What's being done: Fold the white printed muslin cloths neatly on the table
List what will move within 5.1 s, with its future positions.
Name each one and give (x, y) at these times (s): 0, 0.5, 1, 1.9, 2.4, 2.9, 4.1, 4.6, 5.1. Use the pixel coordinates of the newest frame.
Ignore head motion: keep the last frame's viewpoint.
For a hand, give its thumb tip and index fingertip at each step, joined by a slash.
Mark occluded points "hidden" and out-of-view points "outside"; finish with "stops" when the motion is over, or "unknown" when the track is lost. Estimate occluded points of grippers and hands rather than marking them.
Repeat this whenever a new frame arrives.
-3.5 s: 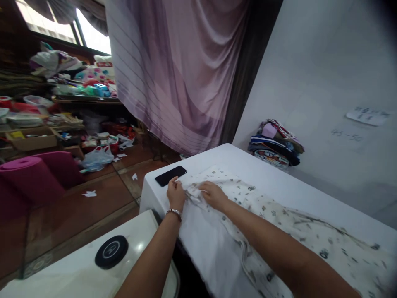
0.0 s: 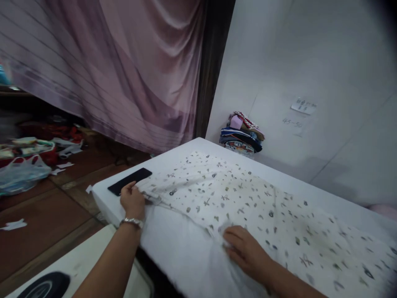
white printed muslin cloth: (273, 219) (284, 234) (276, 238) (279, 248) (273, 244) (261, 230) (267, 221) (271, 207) (272, 205)
left hand: (136, 186)/(136, 182) (137, 177)/(136, 172) (136, 186)/(136, 179) (192, 200)/(193, 195) (208, 187)/(208, 183) (238, 172)/(243, 168) (255, 191)/(252, 183) (295, 240)/(299, 224) (294, 242)/(302, 230)
right hand: (230, 252)/(221, 239) (235, 268)/(222, 252) outside/(215, 284) outside/(213, 276) (303, 248)/(287, 242) (287, 195)/(284, 188) (304, 207)/(300, 201) (341, 216)/(336, 214) (348, 215)/(341, 208)

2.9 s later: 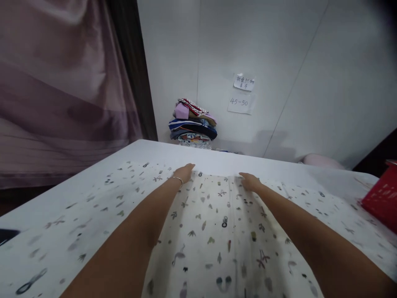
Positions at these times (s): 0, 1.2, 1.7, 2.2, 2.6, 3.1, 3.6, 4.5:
white printed muslin cloth: (223, 232) (227, 220) (229, 201) (228, 199) (228, 196) (230, 196) (232, 195) (233, 199)
left hand: (189, 173)/(195, 166) (207, 192)/(206, 181) (250, 238)/(253, 214) (251, 238)/(257, 219) (247, 235)/(255, 218) (246, 235)/(254, 217) (250, 235)/(254, 217) (255, 237)/(260, 218)
right hand: (243, 181)/(239, 174) (257, 188)/(254, 182) (287, 183)/(284, 181) (291, 180)/(286, 174) (331, 195)/(323, 187) (329, 188)/(322, 185) (335, 194)/(336, 192) (321, 204)/(319, 196)

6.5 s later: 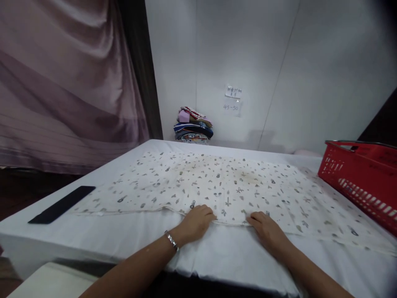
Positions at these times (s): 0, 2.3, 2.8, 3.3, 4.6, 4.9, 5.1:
white printed muslin cloth: (222, 185) (213, 186) (211, 185) (211, 185) (225, 175) stops
left hand: (208, 221)/(217, 221) (89, 209)/(82, 217) (89, 210)/(82, 214) unknown

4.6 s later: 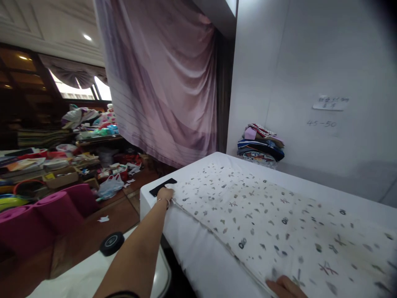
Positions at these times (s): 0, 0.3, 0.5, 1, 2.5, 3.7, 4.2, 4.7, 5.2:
white printed muslin cloth: (298, 219) (298, 226) (301, 227) (323, 248) (346, 253) outside outside stops

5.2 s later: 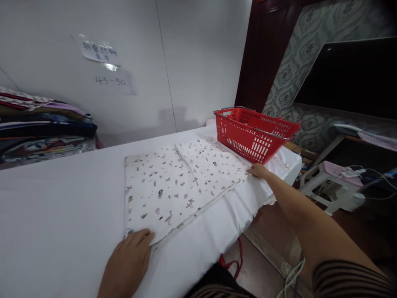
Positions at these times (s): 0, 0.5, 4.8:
white printed muslin cloth: (181, 179) (181, 179) (102, 212)
left hand: (145, 245)/(154, 234) (177, 222)/(185, 220) (137, 224)/(146, 226)
right hand: (247, 170)/(250, 173) (247, 171)/(251, 170) (194, 220)/(189, 214)

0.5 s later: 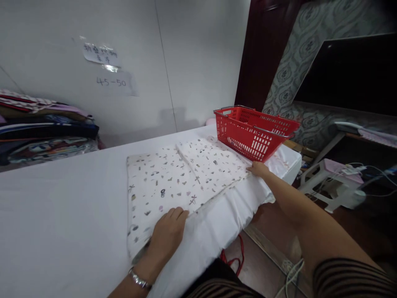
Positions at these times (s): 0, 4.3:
white printed muslin cloth: (183, 177) (107, 208)
left hand: (180, 218)/(187, 216) (141, 220)/(149, 221)
right hand: (247, 169)/(251, 168) (196, 216)/(191, 210)

